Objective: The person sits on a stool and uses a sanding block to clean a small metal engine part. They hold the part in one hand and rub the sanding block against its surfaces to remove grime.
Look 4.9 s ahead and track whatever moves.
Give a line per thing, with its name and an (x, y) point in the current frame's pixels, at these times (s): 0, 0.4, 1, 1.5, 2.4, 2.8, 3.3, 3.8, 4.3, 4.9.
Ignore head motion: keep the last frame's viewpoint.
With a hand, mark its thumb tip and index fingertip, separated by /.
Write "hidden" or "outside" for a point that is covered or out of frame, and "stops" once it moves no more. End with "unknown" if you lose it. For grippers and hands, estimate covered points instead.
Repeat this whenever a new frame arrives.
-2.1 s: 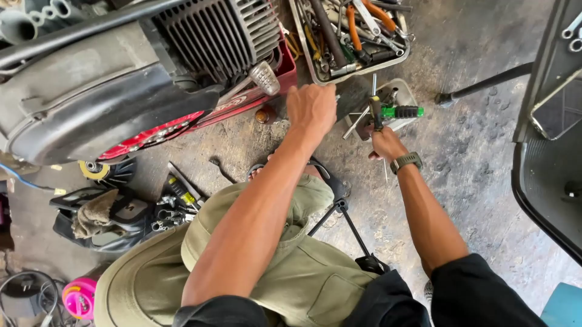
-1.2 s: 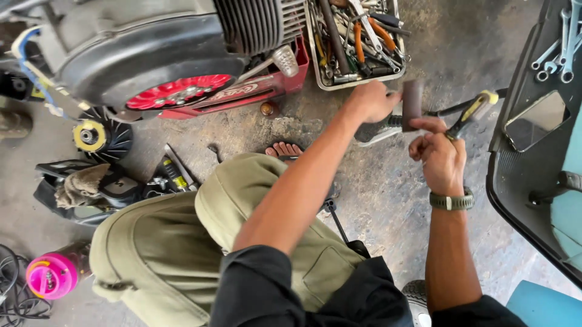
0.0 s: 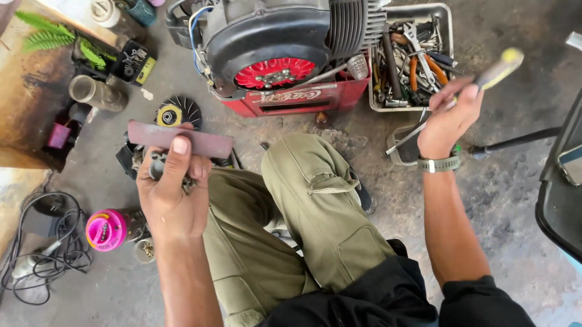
screwdriver with yellow-capped handle: (464, 93) (392, 68) (260, 123) (143, 50) (141, 65) (152, 77) (169, 88) (136, 121) stops
maroon sandpaper strip: (180, 139) (137, 139) (106, 177) (111, 131) (109, 143) (109, 142) (110, 144) (107, 146) (153, 161) (177, 115)
small grey metal engine part: (164, 166) (151, 175) (123, 206) (125, 154) (116, 164) (115, 165) (114, 166) (111, 169) (146, 176) (189, 145)
left hand: (179, 142)/(184, 137) (126, 145)/(143, 126) (96, 184)/(113, 175) (104, 134)/(118, 135) (103, 145)/(122, 154) (105, 144)/(125, 158) (105, 145)/(124, 156) (102, 148)/(124, 163) (154, 157)/(169, 173) (168, 143)/(184, 120)
right hand: (474, 88)/(446, 93) (365, 65)/(391, 45) (258, 130)/(257, 98) (153, 69)/(114, 49) (143, 80)/(109, 64) (154, 91)/(123, 79) (160, 105)/(143, 88) (152, 119)/(100, 67) (185, 164)/(161, 141) (189, 141)/(182, 121)

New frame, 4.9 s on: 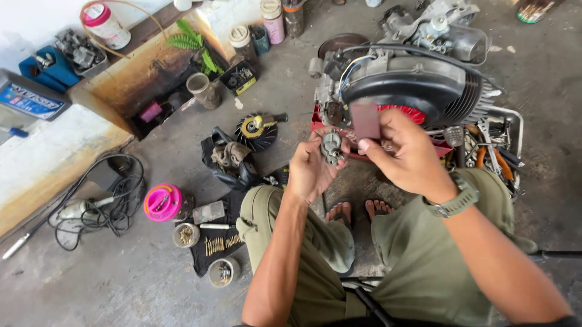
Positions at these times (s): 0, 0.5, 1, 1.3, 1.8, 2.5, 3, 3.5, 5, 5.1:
maroon sandpaper strip: (366, 121) (401, 112) (384, 133) (366, 137) (374, 124) (361, 150) (358, 153) (379, 138) (363, 157) (363, 158)
small grey metal engine part: (332, 148) (363, 132) (347, 146) (341, 150) (342, 148) (343, 150) (342, 151) (342, 149) (344, 153) (344, 153)
left hand: (318, 141)/(336, 129) (350, 122)/(364, 123) (329, 127)/(351, 136) (326, 127)/(347, 138) (318, 128)/(346, 138) (324, 131)/(347, 141) (316, 139)/(343, 142) (310, 137)/(342, 140) (315, 143)/(348, 144) (313, 145)/(348, 144)
right hand: (363, 142)/(367, 126) (405, 122)/(407, 112) (382, 143)/(382, 121) (358, 153)/(362, 125) (370, 134)/(378, 114) (364, 152)/(352, 135) (358, 150)/(348, 141) (365, 138)/(364, 128) (357, 142)/(352, 139) (357, 142)/(353, 140)

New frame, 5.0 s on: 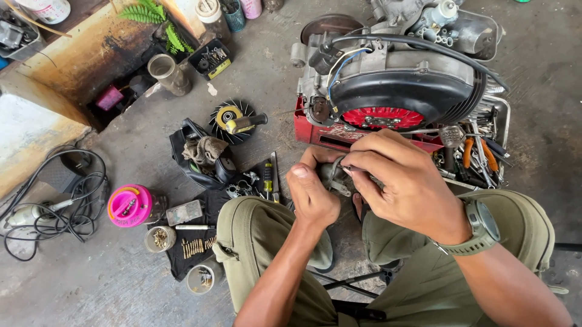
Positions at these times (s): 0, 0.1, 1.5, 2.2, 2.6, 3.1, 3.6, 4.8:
maroon sandpaper strip: (358, 186) (359, 187) (357, 183) (359, 189) (362, 185) (367, 167) (363, 172) (372, 167)

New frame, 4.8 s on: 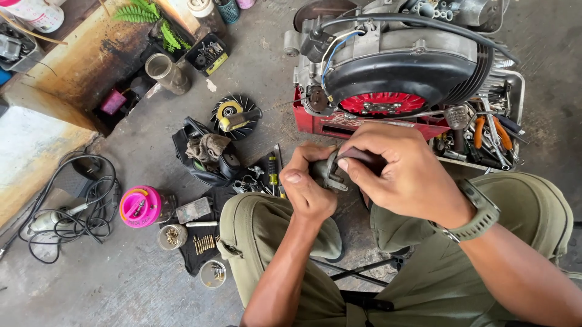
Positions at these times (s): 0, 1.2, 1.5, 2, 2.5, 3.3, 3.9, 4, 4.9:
maroon sandpaper strip: (364, 160) (363, 168) (360, 167) (345, 162) (354, 163) (340, 172) (336, 167) (338, 168) (392, 163)
left hand: (290, 175)/(329, 155) (298, 160)/(327, 151) (293, 161)/(326, 151) (291, 155)/(330, 151) (292, 160)/(327, 148) (285, 170)/(324, 154) (281, 165)/(323, 150) (282, 164)/(323, 150) (279, 159)/(322, 158)
right hand: (341, 161)/(343, 161) (343, 151)/(343, 147) (341, 153)/(339, 152) (343, 157)/(341, 155) (342, 153)/(340, 150) (340, 161)/(334, 161) (342, 155)/(330, 167) (345, 155)/(332, 163) (359, 163)/(358, 160)

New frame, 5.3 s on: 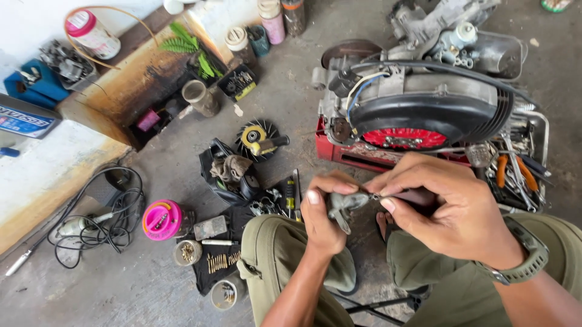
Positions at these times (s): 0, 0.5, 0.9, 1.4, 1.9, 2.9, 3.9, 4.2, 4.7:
maroon sandpaper strip: (411, 196) (410, 198) (420, 192) (430, 192) (408, 197) (403, 185) (400, 193) (420, 190) (410, 187)
small grey metal engine part: (346, 207) (343, 209) (356, 198) (363, 195) (365, 187) (367, 183) (368, 185) stops
left hand: (314, 194)/(349, 193) (313, 199)/(348, 196) (337, 209)/(356, 184) (351, 203)/(362, 176) (354, 200)/(364, 170) (363, 188)/(368, 173) (364, 194)/(369, 178) (356, 196)/(362, 175) (368, 195)/(370, 176)
right hand: (387, 199)/(382, 194) (383, 198)/(379, 195) (394, 187)/(391, 185) (402, 195)/(401, 189) (381, 191)/(383, 184) (378, 186)/(383, 181) (379, 195)/(386, 198) (392, 192)/(391, 182) (386, 183)/(389, 183)

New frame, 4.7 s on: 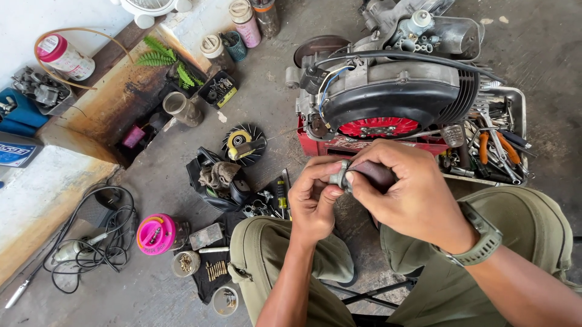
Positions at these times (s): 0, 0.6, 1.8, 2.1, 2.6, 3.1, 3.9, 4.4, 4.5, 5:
maroon sandpaper strip: (374, 175) (369, 179) (377, 178) (371, 179) (370, 180) (386, 185) (377, 175) (378, 171) (373, 175) (383, 172)
small grey metal engine part: (341, 177) (339, 176) (343, 178) (342, 178) (342, 179) (333, 188) (342, 185) (345, 181) (343, 181) (350, 183)
left hand: (339, 187)/(340, 169) (338, 185)/(339, 171) (334, 184)/(340, 174) (334, 183)/(338, 174) (336, 185)/(341, 173) (321, 194)/(326, 177) (333, 193)/(334, 174) (335, 188)/(339, 169) (331, 188)/(339, 169) (337, 190)/(345, 171)
right hand: (351, 174)/(354, 173) (348, 181)/(358, 182) (352, 181)/(348, 177) (350, 186)/(355, 190) (350, 185)/(371, 194) (361, 190)/(355, 190) (352, 180)/(356, 177) (354, 174)/(363, 183) (353, 175)/(359, 181) (362, 176)/(370, 184)

